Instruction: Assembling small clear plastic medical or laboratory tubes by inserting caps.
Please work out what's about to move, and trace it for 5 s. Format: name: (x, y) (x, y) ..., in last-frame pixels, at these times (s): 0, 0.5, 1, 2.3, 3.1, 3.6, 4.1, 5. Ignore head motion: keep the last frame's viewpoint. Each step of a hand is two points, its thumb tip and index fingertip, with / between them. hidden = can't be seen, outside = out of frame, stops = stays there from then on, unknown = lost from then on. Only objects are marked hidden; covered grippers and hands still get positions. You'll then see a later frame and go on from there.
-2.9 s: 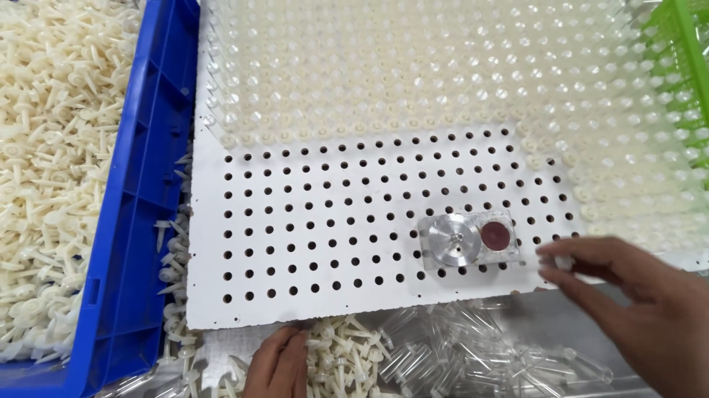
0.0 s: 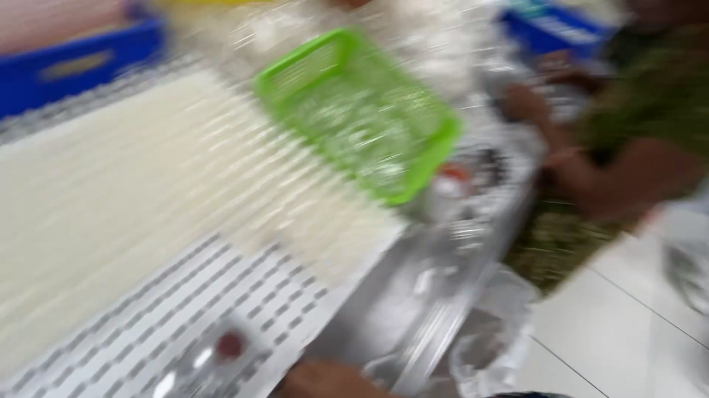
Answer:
clear plastic tube: hidden hidden (227, 328) outside (294, 244) (280, 232) hidden hidden

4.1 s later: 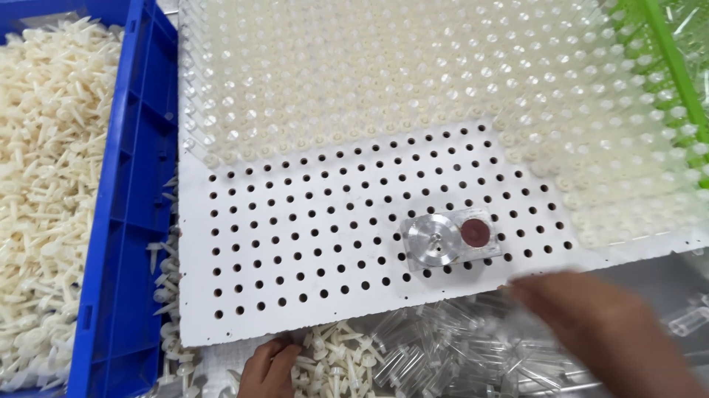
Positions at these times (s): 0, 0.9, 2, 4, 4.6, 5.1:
clear plastic tube: hidden (487, 226) (433, 351) hidden hidden hidden
clear plastic tube: hidden hidden hidden (547, 254) (498, 229) (514, 242)
left hand: (285, 360)/(293, 347) (312, 364)/(308, 346) (394, 375)/(391, 366) (313, 358)/(310, 349) (318, 353)/(319, 340) (376, 373)/(376, 364)
right hand: (532, 307)/(521, 294) (502, 234)/(500, 212) (453, 352)/(449, 332) (556, 272)/(564, 236) (508, 242)/(507, 214) (525, 252)/(529, 227)

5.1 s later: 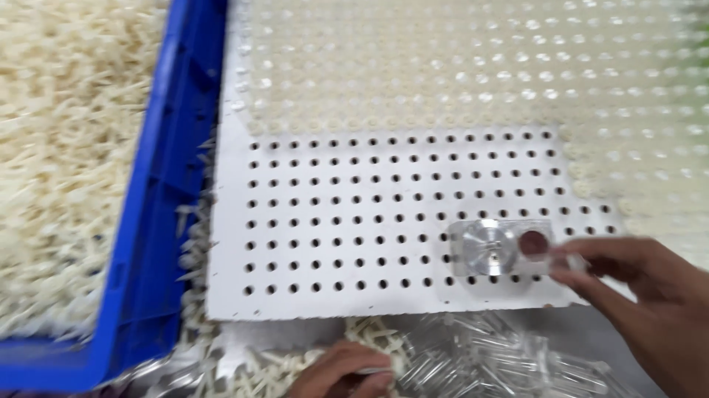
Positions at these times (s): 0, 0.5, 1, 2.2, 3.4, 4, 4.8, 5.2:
clear plastic tube: (557, 262) (449, 365) (593, 299) hidden hidden hidden hidden hidden
white pointed cap: (382, 368) (416, 378) (567, 295) hidden hidden hidden hidden hidden
clear plastic tube: hidden hidden hidden hidden hidden hidden (545, 258) (533, 247)
left hand: (384, 375)/(384, 365) (397, 386)/(398, 372) (354, 368)/(354, 353) (328, 357)/(332, 342) (334, 357)/(331, 330) (341, 357)/(338, 324) (342, 368)/(352, 339) (341, 368)/(346, 347)
right hand: (569, 274)/(576, 249) (471, 366)/(471, 347) (615, 316)/(625, 293) (581, 211)/(616, 181) unknown

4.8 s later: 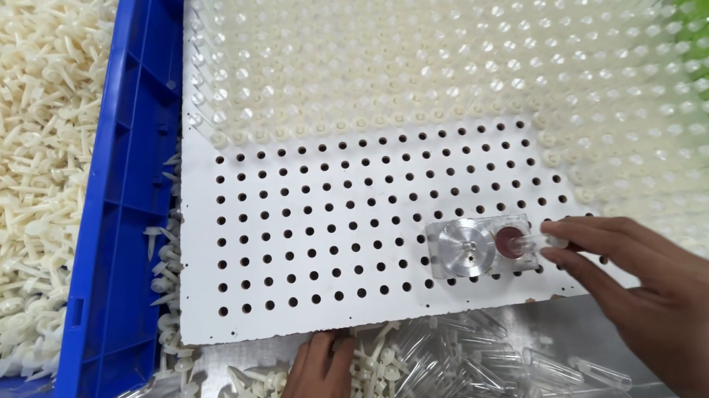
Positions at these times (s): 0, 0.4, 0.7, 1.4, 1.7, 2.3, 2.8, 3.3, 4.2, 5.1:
clear plastic tube: (538, 242) (526, 231) (539, 246) (453, 351) (584, 265) hidden hidden hidden hidden hidden
white pointed cap: hidden hidden (373, 360) (422, 366) hidden hidden hidden hidden hidden hidden
clear plastic tube: hidden hidden hidden hidden hidden hidden (516, 328) (523, 229) (445, 348) hidden
left hand: (343, 364)/(351, 334) (341, 364)/(346, 342) (370, 365)/(367, 353) (415, 373)/(411, 365) (385, 355)/(380, 337) (359, 354)/(360, 333) (352, 350)/(355, 333) (357, 350)/(358, 331) (396, 362)/(400, 351) (390, 355)/(384, 334)
right hand: (557, 250)/(554, 223) (536, 239)/(533, 215) (547, 264)/(548, 241) (472, 344)/(471, 334) (579, 280)/(576, 263) (597, 263)/(596, 239) (530, 344)/(524, 320) (536, 239)/(534, 212) (476, 354)/(467, 334) (662, 232)/(673, 216)

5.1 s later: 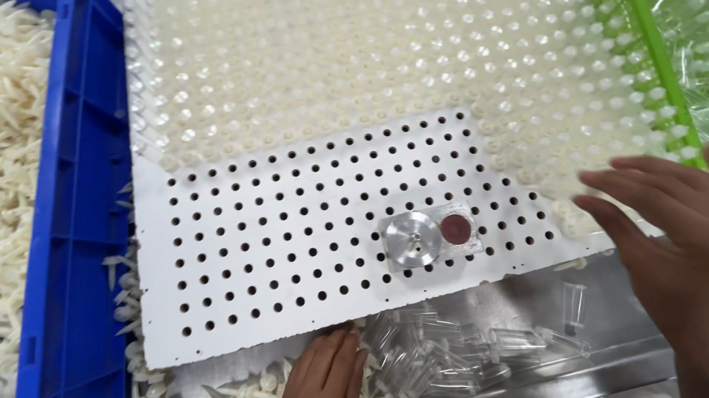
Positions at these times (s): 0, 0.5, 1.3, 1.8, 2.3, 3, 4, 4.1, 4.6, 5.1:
clear plastic tube: hidden hidden (470, 228) (454, 220) (409, 339) (416, 332) hidden hidden hidden hidden
white pointed cap: hidden hidden hidden hidden (376, 361) (389, 348) hidden hidden hidden hidden
clear plastic tube: hidden hidden hidden hidden hidden hidden hidden hidden (502, 251) (465, 223)
left hand: (362, 354)/(353, 334) (360, 340)/(359, 314) (341, 362)/(344, 336) (348, 352)/(345, 338) (363, 364)/(369, 353) (383, 360)/(376, 346) (320, 384)/(316, 354) (296, 384)/(289, 357) (331, 376)/(334, 347) (347, 377)/(345, 361)
right hand: (584, 201)/(591, 184) (536, 302)/(535, 278) (487, 234)/(475, 208) (462, 229)/(456, 202) (439, 337)/(428, 313) (434, 318)/(435, 321) (520, 358)/(511, 331) (511, 368)/(501, 342) (520, 270)/(522, 237) (472, 230)/(471, 202)

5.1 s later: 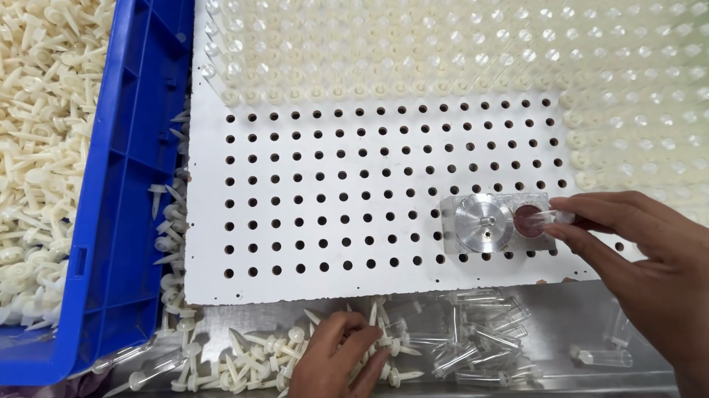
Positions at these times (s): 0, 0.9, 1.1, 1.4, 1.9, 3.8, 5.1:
clear plastic tube: (549, 218) (540, 236) (535, 242) (533, 271) (463, 336) hidden hidden
white pointed cap: hidden (306, 295) (324, 273) (369, 302) (423, 343) hidden hidden
left hand: (377, 352)/(377, 336) (315, 304)/(308, 288) (333, 285)/(327, 271) (363, 307)/(367, 299) (409, 338)/(416, 328) (410, 369)/(415, 364) (377, 345)/(377, 326)
right hand: (557, 227)/(562, 196) (553, 248)/(564, 223) (555, 256)/(564, 232) (551, 280)/(552, 259) (493, 347)/(489, 318) (506, 348)/(494, 320) (556, 226)/(565, 193)

